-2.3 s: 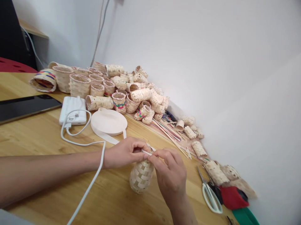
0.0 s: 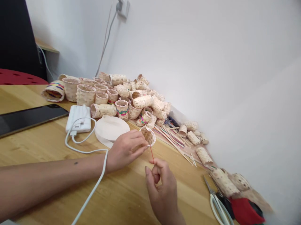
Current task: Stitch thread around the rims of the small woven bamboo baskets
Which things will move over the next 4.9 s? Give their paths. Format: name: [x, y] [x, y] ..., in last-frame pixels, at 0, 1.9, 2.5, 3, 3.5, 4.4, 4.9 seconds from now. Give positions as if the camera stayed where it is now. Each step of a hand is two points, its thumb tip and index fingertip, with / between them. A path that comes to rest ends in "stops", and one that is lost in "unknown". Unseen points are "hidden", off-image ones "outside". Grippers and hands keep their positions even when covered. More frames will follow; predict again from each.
small woven bamboo basket with white rim: [146, 138] [145, 137] [148, 175] [142, 180] [140, 181] stops
thin red thread: [152, 155] hidden [169, 164] [163, 161] [158, 170] [155, 171] [156, 167]
left hand: [148, 146]/[147, 149] [145, 141]/[146, 140] [153, 171]/[153, 175] [153, 169]/[151, 173] [155, 169]/[149, 174] [154, 170]/[150, 177] [153, 171]/[151, 175]
right hand: [149, 169]/[148, 163] [126, 195]/[124, 209] [177, 161]/[174, 161] [172, 161]/[169, 150] [162, 166]/[158, 170] [157, 169]/[153, 175] [159, 165]/[156, 164]

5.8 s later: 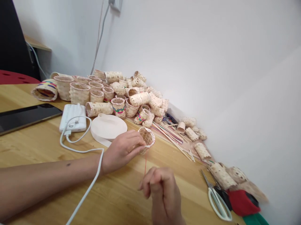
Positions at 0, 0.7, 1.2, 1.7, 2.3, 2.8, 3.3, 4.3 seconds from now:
small woven bamboo basket with white rim: [146, 140] [149, 144] [144, 138] [143, 136] [144, 152] [145, 168] [142, 180] [139, 177]
thin red thread: [145, 166] [155, 156] [149, 151] [148, 151] [144, 171] [166, 166] [161, 165] [156, 164]
left hand: [146, 146]/[145, 149] [146, 154]/[148, 157] [145, 144]/[149, 145] [143, 140]/[147, 141] [147, 147]/[147, 145] [150, 168]/[151, 173] [155, 180]/[152, 187] [152, 167]/[148, 173]
right hand: [156, 178]/[147, 185] [157, 153]/[155, 155] [151, 160]/[148, 158] [149, 159]/[146, 163] [145, 181]/[141, 185] [178, 163]/[175, 163] [165, 154]/[166, 146] [164, 163]/[154, 164]

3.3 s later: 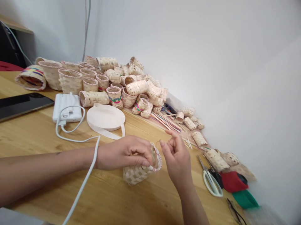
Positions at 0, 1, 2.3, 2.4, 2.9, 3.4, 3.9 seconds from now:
small woven bamboo basket with white rim: [141, 166] [139, 163] [138, 163] [138, 163] [139, 162] [143, 128] [140, 122]
thin red thread: [160, 152] [154, 151] [156, 150] [155, 150] [151, 145] [152, 145] [143, 145]
left hand: [154, 165]/[151, 172] [151, 154]/[147, 159] [151, 153]/[149, 158] [151, 153]/[150, 159] [150, 148]/[150, 152] [145, 136]/[146, 139] [142, 128]/[143, 131]
right hand: [164, 141]/[165, 134] [162, 150]/[153, 152] [159, 149]/[155, 150] [158, 150]/[156, 153] [153, 150]/[146, 149] [173, 151]/[169, 155] [154, 150]/[151, 154]

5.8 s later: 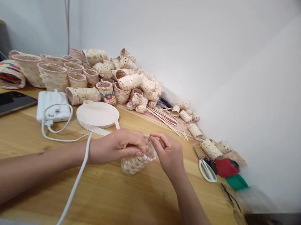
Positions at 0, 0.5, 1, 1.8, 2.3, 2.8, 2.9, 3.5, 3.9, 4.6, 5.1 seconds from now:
small woven bamboo basket with white rim: [138, 158] [135, 155] [134, 156] [134, 157] [134, 158] [134, 157] [134, 157] [135, 156] [137, 137] [137, 118] [136, 120]
thin red thread: [151, 142] [152, 142] [150, 146] [149, 149] [148, 148] [150, 147] [148, 148] [145, 139] [143, 137] [140, 135] [132, 147]
left hand: [147, 153]/[144, 160] [144, 145]/[144, 152] [143, 146]/[143, 152] [144, 148]/[143, 154] [144, 148]/[143, 153] [144, 148]/[143, 153] [144, 149]/[142, 154] [144, 140]/[145, 145] [140, 134]/[142, 137] [136, 127]/[138, 128] [136, 125]/[136, 129]
right hand: [152, 138]/[150, 136] [157, 141]/[151, 142] [155, 144]/[148, 146] [157, 144]/[148, 152] [153, 146]/[145, 153] [151, 145]/[152, 148] [149, 145]/[148, 147] [148, 141]/[142, 143] [144, 159]/[132, 170] [139, 143]/[138, 147] [128, 159]/[124, 165]

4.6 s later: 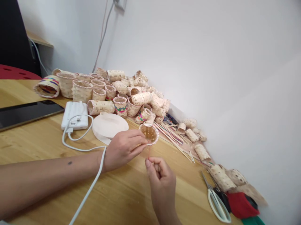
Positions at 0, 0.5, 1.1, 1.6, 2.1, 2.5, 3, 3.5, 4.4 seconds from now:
small woven bamboo basket with white rim: [148, 135] [147, 137] [145, 164] [147, 168] stops
thin red thread: [149, 153] [141, 164] [167, 158] [162, 161] hidden hidden hidden hidden hidden
left hand: [147, 144]/[149, 145] [147, 142]/[146, 146] [151, 154]/[159, 147] [148, 152]/[158, 150] [151, 155]/[150, 161] [151, 157]/[147, 163] [152, 156]/[148, 161] [150, 157]/[151, 164] [151, 155]/[150, 161]
right hand: [147, 161]/[146, 165] [136, 177]/[132, 183] [178, 154]/[177, 148] [163, 162]/[160, 169] [163, 164]/[160, 170] [159, 169]/[157, 165] [156, 166]/[155, 168] [157, 166]/[155, 169] [162, 163]/[157, 165]

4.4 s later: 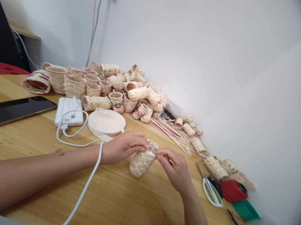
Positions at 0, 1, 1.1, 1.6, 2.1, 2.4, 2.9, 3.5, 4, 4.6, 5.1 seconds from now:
small woven bamboo basket with white rim: [143, 160] [142, 160] [142, 161] [140, 160] [141, 161] [142, 165] [141, 168] [140, 168] [141, 168] [139, 167] [138, 162]
thin red thread: hidden hidden hidden hidden [158, 155] [159, 156] [161, 165] [162, 167] [161, 166] [159, 159] [152, 158]
left hand: [147, 148]/[147, 154] [148, 153]/[151, 157] [150, 156]/[151, 157] [149, 158]/[148, 159] [148, 151]/[145, 155] [147, 155]/[148, 159] [150, 158]/[146, 163] [150, 160]/[147, 165] [151, 158]/[147, 164] [149, 154]/[147, 159] [148, 149]/[149, 153]
right hand: [158, 155]/[154, 157] [154, 157]/[152, 162] [153, 157]/[151, 162] [150, 160]/[151, 162] [167, 150]/[161, 141] [166, 152]/[165, 151] [164, 156]/[155, 158] [163, 157]/[154, 163] [160, 155]/[155, 154] [154, 159]/[151, 152] [157, 160]/[150, 168]

